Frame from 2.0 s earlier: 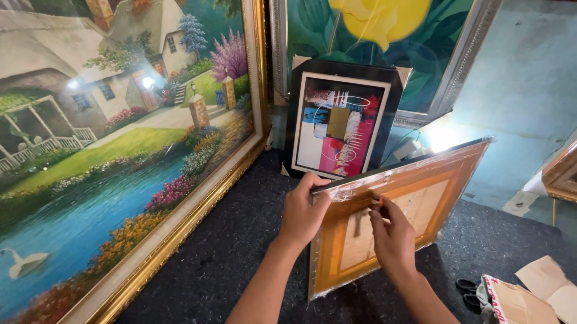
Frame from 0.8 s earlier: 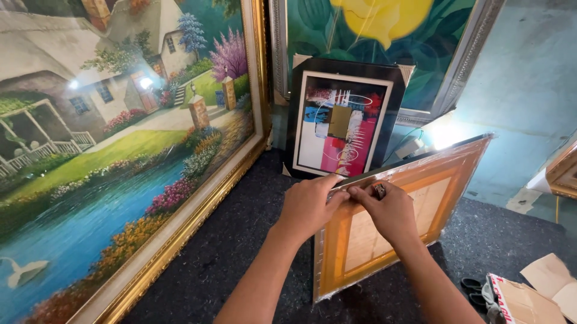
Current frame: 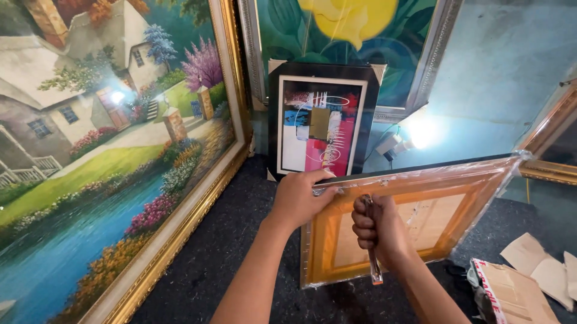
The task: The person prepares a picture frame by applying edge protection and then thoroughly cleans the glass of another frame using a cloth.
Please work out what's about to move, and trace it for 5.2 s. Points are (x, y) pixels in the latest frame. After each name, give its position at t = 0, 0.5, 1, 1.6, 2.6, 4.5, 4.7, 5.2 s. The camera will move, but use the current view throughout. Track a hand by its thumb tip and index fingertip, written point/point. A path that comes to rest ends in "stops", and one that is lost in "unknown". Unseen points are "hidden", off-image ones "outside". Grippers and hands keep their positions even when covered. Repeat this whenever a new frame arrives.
plastic-wrapped black picture frame: (408, 223) (404, 219) (399, 215) (396, 213) (380, 211) (436, 274) (454, 296) (374, 279)
silver and orange stapler: (372, 239) (362, 196) (345, 184) (346, 183) (402, 242) hidden hidden outside
left hand: (339, 188)/(335, 177) (333, 187)/(332, 178) (338, 190)/(332, 179) (334, 194)/(330, 177) (333, 183)/(320, 173) (248, 278)/(250, 290) (318, 286)/(314, 296) (253, 315)/(262, 303)
right hand: (371, 196)/(366, 211) (342, 199)/(338, 186) (343, 197)/(346, 171) (344, 197)/(348, 173) (417, 226)/(408, 217) outside outside outside

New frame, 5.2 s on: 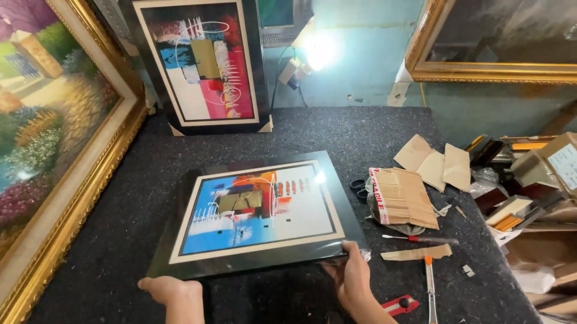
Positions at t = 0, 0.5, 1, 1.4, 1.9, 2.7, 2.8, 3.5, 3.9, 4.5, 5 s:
plastic-wrapped black picture frame: (255, 212) (247, 203) (216, 182) (229, 167) (237, 152) (237, 147) (237, 144) (230, 139) stops
left hand: (133, 278)/(157, 262) (176, 228)/(136, 229) (225, 183)/(236, 165) (248, 145)/(252, 117) (283, 117)/(272, 93) (282, 106)/(282, 85) (282, 104)/(282, 86) (281, 96)/(283, 102) (289, 104)/(284, 94) (279, 80)/(282, 78) (279, 78)/(280, 76)
right hand: (352, 243)/(361, 228) (349, 228)/(349, 215) (350, 176)/(341, 172) (357, 127)/(363, 120) (303, 114)/(288, 83) (299, 103)/(295, 87) (299, 99)/(294, 87) (308, 92)/(296, 94) (308, 90)/(294, 94) (298, 87)/(298, 91) (299, 103)/(300, 89)

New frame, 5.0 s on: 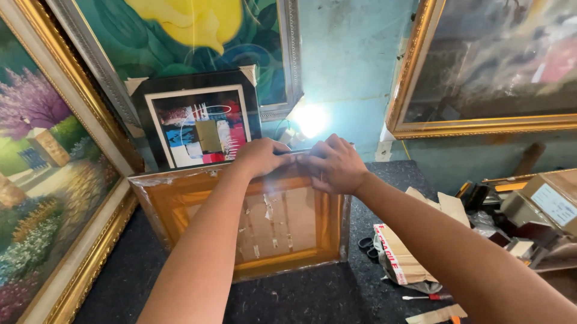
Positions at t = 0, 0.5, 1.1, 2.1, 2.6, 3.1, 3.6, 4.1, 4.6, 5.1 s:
plastic-wrapped black picture frame: (252, 220) (253, 223) (270, 221) (253, 232) (256, 237) (249, 238) stops
silver and orange stapler: hidden hidden outside (388, 281) (340, 186) (328, 178) (323, 178) (321, 179) (321, 179) (332, 190)
left hand: (295, 159)/(293, 156) (296, 161)/(291, 158) (301, 159)/(288, 151) (304, 174)/(293, 164) (303, 178)/(296, 171) (298, 181)/(300, 174) (296, 182)/(297, 175) (301, 191)/(298, 178) (302, 190)/(298, 177) (295, 199)/(298, 176)
right hand: (312, 177)/(312, 165) (358, 251)/(357, 245) outside (387, 237)/(378, 247) (332, 187)/(329, 179) (319, 188)/(314, 179) (319, 185)/(314, 168) (317, 187)/(313, 171) (317, 185)/(314, 170) (329, 194)/(325, 179)

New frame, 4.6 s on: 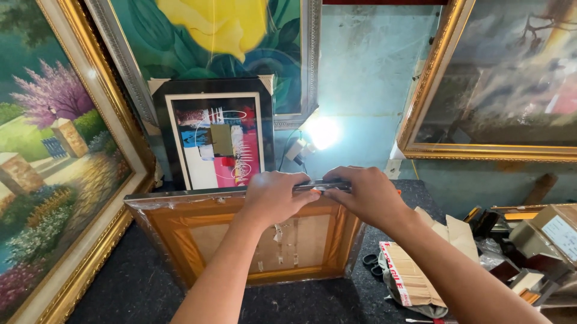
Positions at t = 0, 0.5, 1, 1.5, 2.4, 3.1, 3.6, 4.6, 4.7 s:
silver and orange stapler: (332, 186) (342, 198) (376, 253) (404, 278) (316, 181) (323, 169) (316, 187) (312, 182) (310, 186)
left hand: (313, 196)/(309, 183) (304, 204)/(309, 182) (315, 185)/(295, 177) (299, 182)/(291, 180) (291, 195)/(293, 178) (299, 202)/(292, 182) (302, 208)/(288, 179) (293, 195)/(287, 177) (299, 205)/(289, 180)
right hand: (328, 191)/(326, 177) (338, 202)/(335, 187) (391, 212)/(373, 224) (401, 243)/(380, 245) (312, 188)/(308, 181) (311, 176)/(315, 161) (313, 192)/(309, 186) (302, 189)/(303, 183) (305, 190)/(302, 185)

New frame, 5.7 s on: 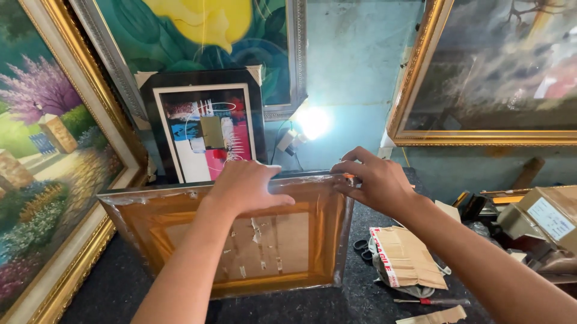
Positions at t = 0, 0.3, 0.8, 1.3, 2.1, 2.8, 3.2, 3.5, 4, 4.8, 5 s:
plastic-wrapped black picture frame: (239, 238) (240, 237) (244, 238) (240, 238) (238, 234) (229, 247) (230, 251) (228, 252) (230, 252) (240, 241) (238, 239)
silver and orange stapler: (356, 180) (349, 174) (358, 184) (346, 189) (376, 252) (351, 195) (350, 202) (345, 204) (348, 201) (410, 253) (419, 236)
left hand: (294, 196)/(280, 176) (322, 198)/(309, 172) (321, 191)/(310, 177) (316, 178)/(308, 180) (318, 181)/(311, 175) (316, 193)/(312, 188) (316, 197)/(312, 194) (321, 208)/(313, 197) (327, 207)/(311, 203) (337, 204)/(317, 178) (337, 208)/(319, 188)
right hand: (337, 184)/(335, 172) (341, 176)/(332, 172) (336, 182)/(339, 186) (333, 185)/(339, 185) (373, 206)/(362, 220) (336, 201)/(335, 192) (341, 211)/(337, 199) (339, 213)/(338, 185) (339, 209)/(339, 192) (426, 226)/(394, 225) (387, 221)/(405, 230)

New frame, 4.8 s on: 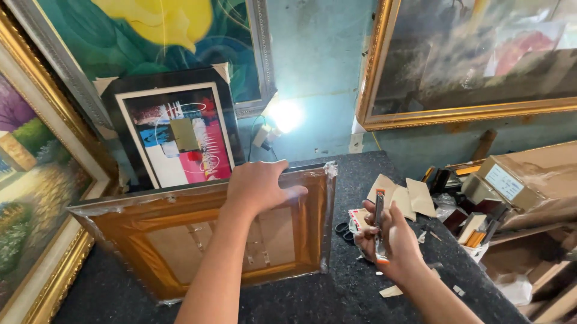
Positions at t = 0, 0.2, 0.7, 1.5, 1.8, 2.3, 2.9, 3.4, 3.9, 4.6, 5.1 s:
plastic-wrapped black picture frame: (218, 236) (216, 234) (222, 230) (228, 221) stops
silver and orange stapler: (380, 226) (385, 208) (341, 179) (336, 173) (335, 175) (348, 190) (352, 166) (362, 187) (345, 168) (340, 163) (336, 161)
left hand: (309, 188)/(288, 167) (309, 192)/(291, 176) (317, 189)/(313, 162) (315, 177)/(311, 159) (317, 153)/(311, 159) (317, 155)/(310, 162) (318, 154)/(310, 161) (316, 153)/(306, 165) (316, 153)/(305, 168) (315, 154)/(310, 158) (324, 158)/(311, 163)
right hand: (392, 199)/(364, 203) (356, 199)/(373, 205) (335, 170)/(334, 172) (335, 165)/(327, 165) (338, 167)/(326, 164) (343, 175)/(334, 165) (335, 167)/(345, 170) (363, 154)/(364, 174) (328, 172)/(322, 161) (330, 170)/(327, 160) (330, 172)/(330, 151)

